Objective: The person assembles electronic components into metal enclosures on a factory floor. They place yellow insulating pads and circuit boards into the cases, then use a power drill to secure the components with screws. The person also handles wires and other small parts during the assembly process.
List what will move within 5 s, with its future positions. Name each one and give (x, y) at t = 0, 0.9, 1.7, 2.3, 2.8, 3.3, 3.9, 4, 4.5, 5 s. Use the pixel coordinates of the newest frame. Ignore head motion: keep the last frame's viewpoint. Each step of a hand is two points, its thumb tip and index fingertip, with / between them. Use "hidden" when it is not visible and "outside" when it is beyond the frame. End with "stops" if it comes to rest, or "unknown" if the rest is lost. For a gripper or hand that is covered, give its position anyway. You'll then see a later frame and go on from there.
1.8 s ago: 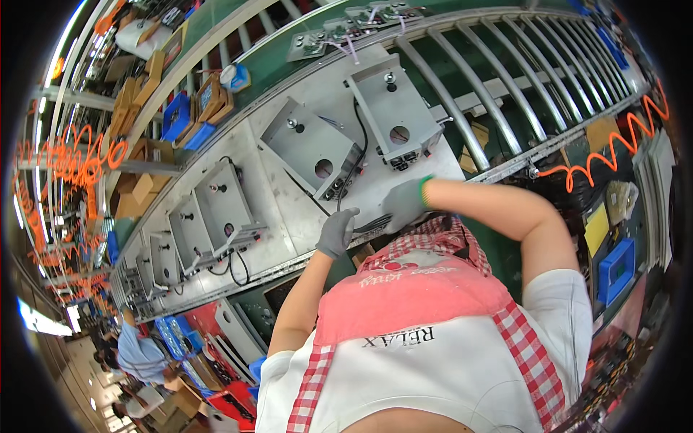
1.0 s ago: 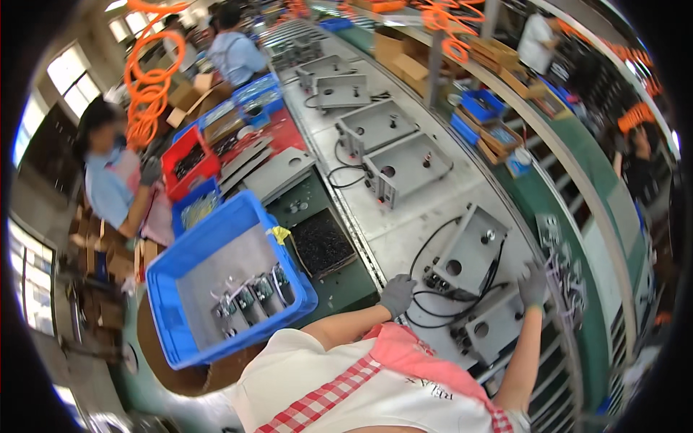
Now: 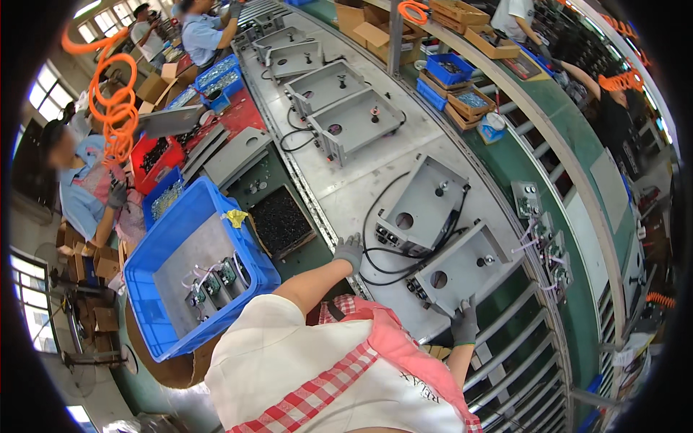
gray metal enclosure with power cord: (460, 271) (454, 236) stops
left hand: (355, 259)/(359, 242) (387, 407)/(396, 409) outside outside outside outside outside outside outside outside
right hand: (464, 305)/(469, 292) (316, 402)/(311, 399) (293, 395)/(290, 392) (344, 368)/(346, 364) (383, 358)/(385, 352) (358, 362)/(357, 355) outside outside outside outside

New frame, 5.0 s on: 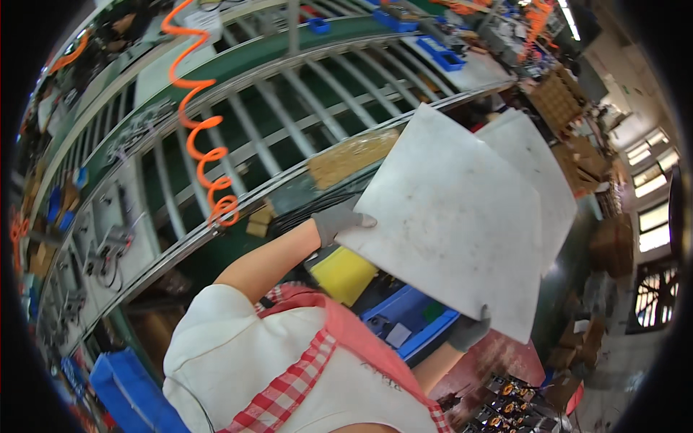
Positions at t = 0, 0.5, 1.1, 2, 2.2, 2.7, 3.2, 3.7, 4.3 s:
large white square board: (455, 216) (326, 152) (206, 138) (217, 154) (222, 159) (281, 116) stops
left hand: (377, 220)/(384, 210) (239, 197)/(247, 184) (177, 191)/(173, 191) (194, 230)/(180, 230) (192, 224)/(184, 228) (233, 202)/(242, 200) (246, 216)/(248, 217) (331, 339)/(331, 335) (347, 401)/(346, 395)
right hand: (486, 308)/(490, 292) (406, 179)/(409, 164) (267, 148)/(261, 145) (315, 236)/(310, 234) (320, 243)/(317, 241) (319, 259)/(314, 257) (329, 350)/(328, 345) (321, 421)/(321, 417) outside

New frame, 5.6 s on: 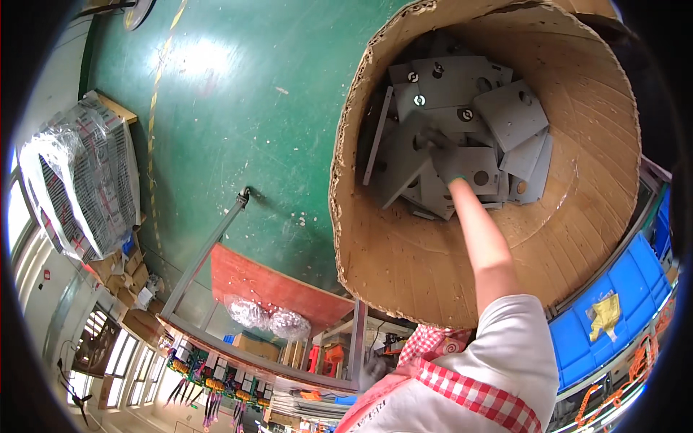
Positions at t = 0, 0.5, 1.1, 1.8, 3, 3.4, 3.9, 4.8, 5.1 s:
gray metal plate with round hole: (406, 157) (524, 244) hidden outside (339, 423) (334, 412) (352, 398) stops
gray metal plate with round hole: hidden (466, 218) outside outside (365, 417) (369, 407) (372, 409) (371, 400) (370, 400)
left hand: (374, 357)/(376, 355) (488, 312)/(473, 265) outside outside (361, 412)/(361, 410) (378, 401)/(376, 400) (385, 405)/(382, 403) (402, 389)/(397, 388) (406, 401)/(401, 400)
right hand: (433, 143)/(429, 137) (539, 297)/(519, 285) unknown

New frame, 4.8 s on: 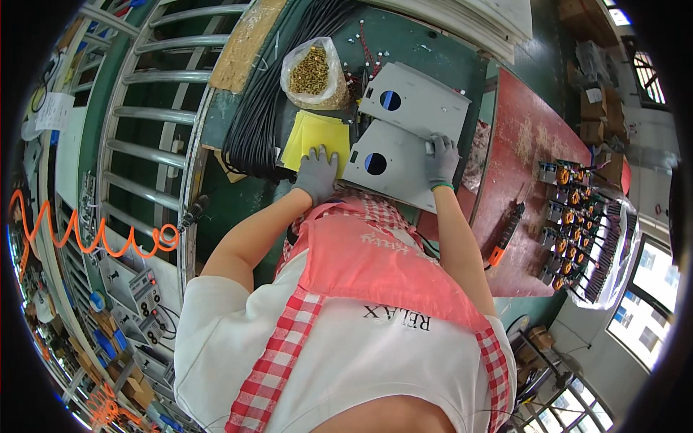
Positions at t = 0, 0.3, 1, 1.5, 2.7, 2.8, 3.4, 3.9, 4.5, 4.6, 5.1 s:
yellow insulating pad: hidden hidden (454, 137) (522, 215) (426, 118) (426, 118) (426, 118) (427, 116) (432, 114) stops
yellow insulating pad: (319, 141) (314, 144) (416, 137) (481, 201) (402, 170) (402, 170) (402, 170) (402, 170) (402, 170) (403, 170) (413, 178)
left hand: (329, 173)/(332, 155) (312, 164)/(319, 153) (402, 117)/(404, 117) (477, 187)/(472, 181) (398, 102)/(394, 96) (398, 101)/(394, 95) (400, 100)/(393, 95) (402, 100)/(396, 93) (382, 123)/(377, 118) (375, 144)/(370, 139) (385, 159)/(382, 151)
right hand: (429, 143)/(433, 139) (429, 144)/(433, 139) (481, 145)/(472, 143) (529, 235)/(526, 233) (450, 132)/(453, 127) (451, 132)/(454, 127) (451, 130)/(453, 125) (452, 129)/(455, 124) (443, 175)/(445, 168) (432, 180)/(432, 175) (438, 184)/(439, 180)

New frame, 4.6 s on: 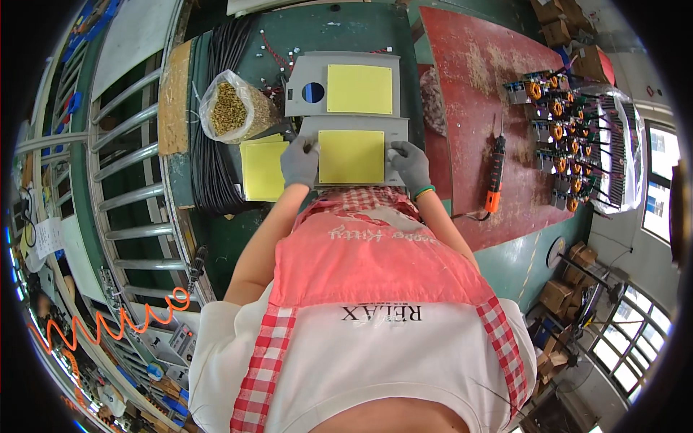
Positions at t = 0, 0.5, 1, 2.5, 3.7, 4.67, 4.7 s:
yellow insulating pad: (351, 157) (366, 159) (366, 157) (375, 153) stops
circuit board with copper coil: hidden hidden hidden (557, 81) (375, 116) (357, 93) (358, 93)
left hand: (317, 142)/(311, 139) (335, 151)/(330, 144) (335, 149)/(331, 142) (297, 153)/(301, 152) (315, 101)/(320, 90) (326, 77)/(316, 80) (327, 77)/(317, 80)
right hand: (391, 150)/(391, 145) (398, 151)/(400, 147) (398, 147)/(400, 143) (550, 53)/(549, 57) (405, 148)/(406, 111) (375, 112)/(387, 81) (375, 112)/(387, 81)

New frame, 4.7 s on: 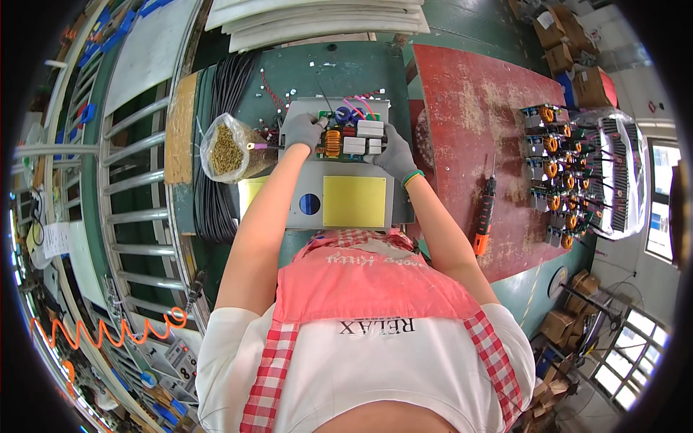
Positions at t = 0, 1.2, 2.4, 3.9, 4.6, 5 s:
circuit board with copper coil: hidden (587, 218) (329, 220) (355, 203) stops
left hand: (323, 120)/(314, 122) (261, 142)/(263, 141) (264, 201)/(277, 189) (330, 185)/(324, 191) (288, 166)/(281, 167) (243, 148)/(232, 136)
right hand: (366, 158)/(379, 126) (580, 200)/(585, 211) (352, 248)/(363, 198) (373, 223)/(386, 195) (399, 224)/(413, 195) (484, 198)/(472, 194)

